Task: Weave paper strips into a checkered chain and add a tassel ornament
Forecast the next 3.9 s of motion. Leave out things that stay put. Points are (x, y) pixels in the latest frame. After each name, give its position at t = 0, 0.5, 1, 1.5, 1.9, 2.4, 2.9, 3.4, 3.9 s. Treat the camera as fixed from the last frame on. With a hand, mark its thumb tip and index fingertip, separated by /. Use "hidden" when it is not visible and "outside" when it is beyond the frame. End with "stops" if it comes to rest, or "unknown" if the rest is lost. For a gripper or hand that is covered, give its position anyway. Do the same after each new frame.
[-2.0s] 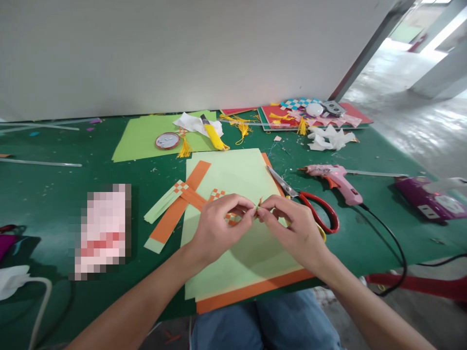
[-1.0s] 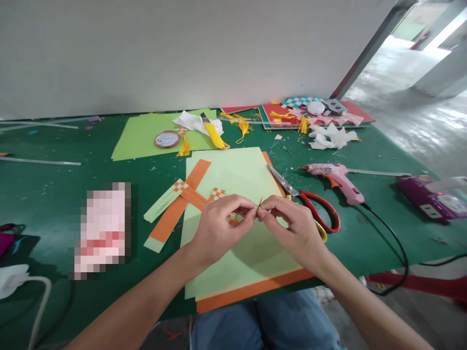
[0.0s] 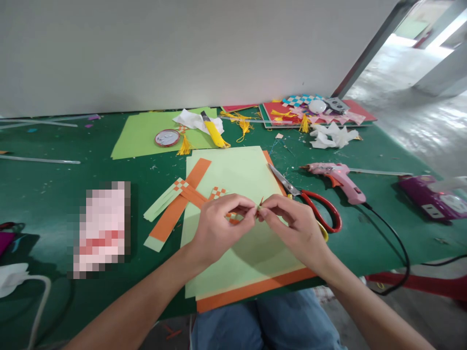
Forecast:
right hand: (263, 211)/(261, 220) (262, 210)/(260, 219) (263, 210)/(261, 220) (263, 210)/(262, 220) (263, 210)/(262, 220) (259, 212)/(262, 210) (268, 202)/(264, 212) (267, 201)/(267, 214) (266, 206)/(264, 216)

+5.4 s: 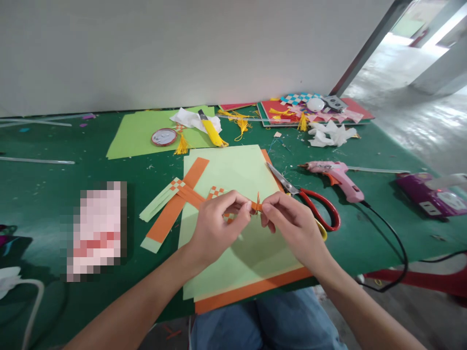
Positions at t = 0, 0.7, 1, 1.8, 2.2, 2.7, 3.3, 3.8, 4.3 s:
left hand: (249, 205)/(250, 215) (254, 213)/(259, 218) (253, 213)/(257, 218) (253, 214)/(256, 221) (253, 215)/(256, 222) (256, 212)/(258, 224) (256, 212)/(259, 223) (255, 210)/(258, 221) (255, 211)/(261, 214)

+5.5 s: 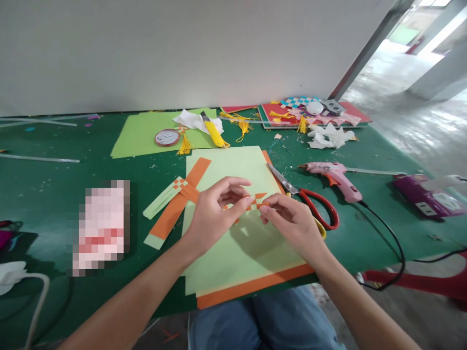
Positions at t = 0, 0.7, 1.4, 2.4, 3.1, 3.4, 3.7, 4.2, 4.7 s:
small orange and green woven paper piece: (255, 202) (250, 198) (231, 187) hidden hidden hidden hidden hidden hidden
small orange and green woven paper piece: (233, 218) (233, 218) (233, 218) (231, 215) (249, 218) (249, 218) (249, 218) hidden hidden
left hand: (254, 201)/(251, 188) (251, 195)/(251, 182) (236, 183)/(235, 178) (235, 191)/(242, 191) (249, 205)/(232, 208) (249, 206)/(242, 214) (243, 205)/(242, 213) (244, 207)/(242, 216) (243, 206)/(243, 217)
right hand: (260, 208)/(263, 214) (273, 199)/(260, 208) (276, 216)/(270, 212) (243, 217)/(246, 221) (253, 198)/(254, 206) (249, 202)/(251, 209) (250, 202)/(253, 210) (244, 209)/(250, 210) (250, 205)/(252, 214)

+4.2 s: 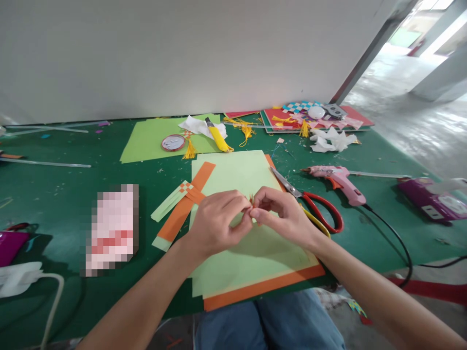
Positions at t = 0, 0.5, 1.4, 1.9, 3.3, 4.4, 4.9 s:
right hand: (250, 212)/(256, 213) (255, 208)/(257, 217) (256, 208)/(258, 218) (256, 211)/(261, 221) (254, 210)/(260, 219) (257, 205)/(263, 220) (257, 204)/(261, 218)

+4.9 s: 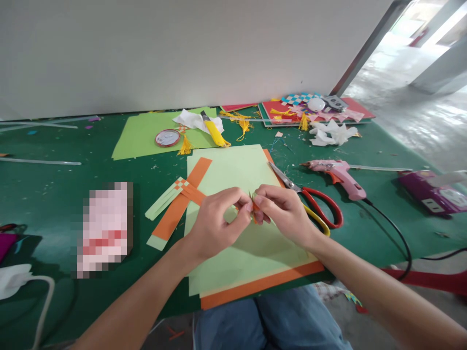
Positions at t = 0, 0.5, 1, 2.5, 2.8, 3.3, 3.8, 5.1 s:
small orange and green woven paper piece: (253, 206) (252, 206) (252, 206) (251, 200) (257, 199) (251, 199) (234, 218) (234, 218)
small orange and green woven paper piece: hidden hidden hidden hidden (258, 219) (243, 217) (248, 214) (232, 235)
left hand: (248, 204)/(250, 216) (247, 208)/(246, 217) (247, 207)/(247, 217) (244, 204)/(251, 207) (255, 209)/(258, 193) (242, 227)/(238, 201) (238, 227)/(245, 222) (253, 197)/(258, 188)
right hand: (255, 201)/(258, 215) (252, 203)/(257, 217) (254, 200)/(259, 216) (254, 197)/(257, 209) (259, 194)/(261, 207) (259, 214)/(253, 200) (262, 218)/(263, 217) (267, 200)/(259, 204)

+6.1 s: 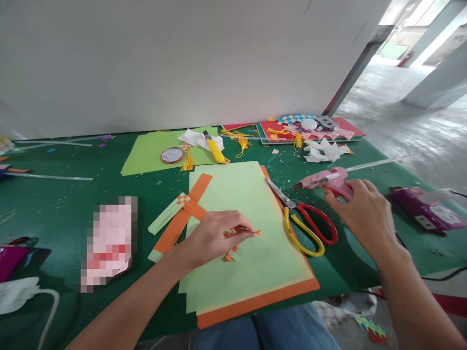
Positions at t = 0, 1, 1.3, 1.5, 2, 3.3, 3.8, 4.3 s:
small orange and green woven paper piece: (252, 233) (250, 221) (250, 221) (250, 220) (249, 219) (245, 217) (252, 227) (256, 227)
pink hot glue gun: (330, 182) (298, 201) (298, 202) (299, 201) (304, 199) (326, 190) (322, 194) (323, 195)
left hand: (253, 233)/(251, 233) (243, 222)/(246, 222) (241, 220)/(246, 221) (241, 220)/(246, 221) (239, 217)/(245, 220) (244, 218)/(245, 218) (255, 226)/(253, 215) (254, 226)/(254, 229)
right hand: (327, 192)/(338, 188) (298, 211)/(311, 200) (298, 211)/(310, 200) (299, 210)/(310, 200) (301, 210)/(314, 198) (321, 199)/(331, 197) stops

